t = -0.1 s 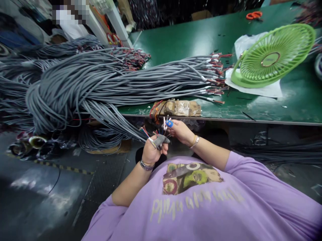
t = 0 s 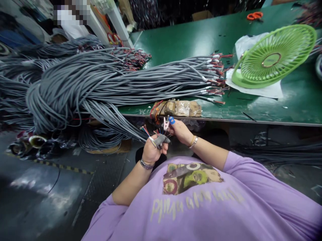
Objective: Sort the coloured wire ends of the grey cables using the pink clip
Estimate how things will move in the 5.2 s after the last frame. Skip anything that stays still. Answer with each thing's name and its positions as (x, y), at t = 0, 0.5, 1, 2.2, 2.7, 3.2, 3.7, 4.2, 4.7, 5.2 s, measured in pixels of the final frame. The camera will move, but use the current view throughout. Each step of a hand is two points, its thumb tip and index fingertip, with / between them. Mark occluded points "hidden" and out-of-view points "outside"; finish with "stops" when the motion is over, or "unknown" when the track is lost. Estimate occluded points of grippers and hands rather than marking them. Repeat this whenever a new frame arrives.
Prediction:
grey cables with coloured wire ends: (156, 137) (160, 136) (158, 140) (157, 139) (157, 136) (158, 137) (163, 144) (158, 141) (160, 143) (155, 141)
left hand: (165, 136)/(167, 141) (168, 135)/(170, 141) (168, 139)/(170, 144) (164, 137)/(166, 142) (165, 134)/(166, 138) (165, 135)/(167, 139) (174, 144)/(173, 152) (167, 138)/(167, 144) (169, 142)/(172, 147) (162, 139)/(166, 142)
right hand: (168, 117)/(165, 127) (168, 111)/(162, 123) (170, 115)/(164, 124) (169, 115)/(163, 123) (169, 114)/(164, 124) (171, 114)/(164, 126) (167, 140)/(170, 139) (168, 140)/(170, 138) (164, 139)/(168, 139) (172, 122)/(173, 130)

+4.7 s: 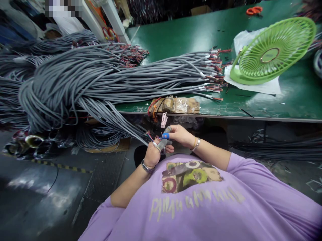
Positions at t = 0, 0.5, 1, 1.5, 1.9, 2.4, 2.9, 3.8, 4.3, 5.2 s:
grey cables with coloured wire ends: (157, 141) (153, 138) (155, 133) (156, 135) (154, 136) (155, 134) (156, 135) (156, 135) (154, 138) (158, 151)
left hand: (167, 139)/(170, 145) (160, 136)/(164, 140) (164, 132)/(167, 137) (166, 133)/(168, 139) (163, 135)/(167, 139) (164, 132)/(167, 138) (164, 132)/(167, 138) (164, 132)/(167, 136) (163, 137)/(165, 140) (169, 150)/(169, 144)
right hand: (162, 136)/(166, 136) (170, 119)/(171, 127) (168, 113)/(165, 123) (168, 109)/(162, 120) (165, 114)/(161, 121) (166, 110)/(160, 121) (169, 109)/(160, 120) (165, 110)/(161, 119) (174, 111)/(167, 121) (162, 155)/(164, 146)

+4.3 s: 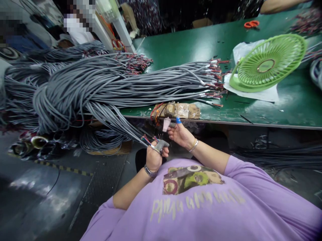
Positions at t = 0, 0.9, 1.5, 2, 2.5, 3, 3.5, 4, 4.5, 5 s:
grey cables with coloured wire ends: (156, 142) (160, 154) (165, 153) (166, 151) (158, 149) (159, 149) (162, 149) (162, 148) (160, 145) (162, 140)
left hand: (165, 141)/(167, 144) (170, 154)/(170, 148) (173, 156)/(173, 153) (174, 150)/(175, 155) (164, 146)/(167, 149) (165, 148)/(167, 153) (167, 148)/(169, 153) (166, 146)/(169, 151) (162, 145)/(165, 149) (165, 141)/(167, 145)
right hand: (176, 116)/(169, 126) (164, 159)/(166, 150) (165, 150)/(168, 147) (171, 147)/(172, 147) (168, 149)/(172, 148) (169, 144)/(169, 144) (166, 145)/(168, 145) (164, 144)/(167, 143) (175, 126)/(173, 134) (172, 119)/(167, 128)

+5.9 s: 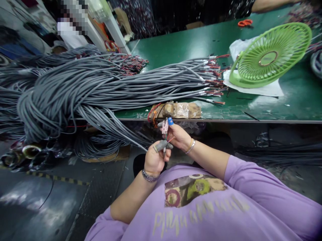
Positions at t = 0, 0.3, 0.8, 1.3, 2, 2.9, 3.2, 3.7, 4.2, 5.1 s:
right hand: (168, 115)/(162, 125) (168, 115)/(162, 125) (166, 120)/(162, 128) (167, 119)/(162, 128) (168, 117)/(162, 126) (166, 122)/(163, 129) (167, 118)/(161, 127) (170, 116)/(162, 125) (166, 121)/(163, 129) (168, 115)/(162, 126)

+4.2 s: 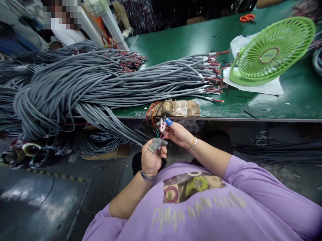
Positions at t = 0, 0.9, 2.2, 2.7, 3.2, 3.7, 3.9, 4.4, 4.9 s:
grey cables with coloured wire ends: (156, 141) (157, 140) (161, 146) (158, 144) (158, 141) (160, 140) (161, 141) (158, 141) (160, 139)
left hand: (160, 140)/(165, 144) (161, 138)/(165, 143) (169, 146)/(171, 151) (164, 144)/(168, 148) (163, 140)/(167, 143) (165, 139)/(169, 142) (166, 139)/(170, 143) (162, 141)/(166, 144) (164, 138)/(167, 142)
right hand: (165, 119)/(161, 127) (166, 113)/(160, 124) (164, 142)/(166, 143) (162, 141)/(164, 141) (166, 114)/(160, 125) (164, 114)/(160, 123) (166, 114)/(161, 124) stops

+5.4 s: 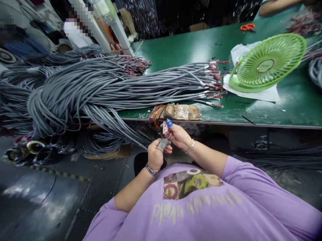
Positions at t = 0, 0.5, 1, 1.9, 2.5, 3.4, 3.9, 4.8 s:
grey cables with coloured wire ends: (162, 141) (161, 141) (159, 144) (158, 141) (161, 141) (163, 148) (165, 150) (157, 147)
left hand: (166, 140)/(169, 143) (165, 141)/(168, 144) (164, 145)/(167, 147) (162, 140)/(166, 143) (165, 139)/(168, 142) (173, 147)/(173, 154) (176, 152)/(176, 158) (161, 146)/(167, 150)
right hand: (166, 120)/(165, 128) (167, 118)/(164, 126) (167, 135)/(167, 140) (167, 119)/(163, 129) (166, 118)/(163, 126) (168, 144)/(169, 143) (168, 147)/(172, 147) (163, 143)/(167, 143)

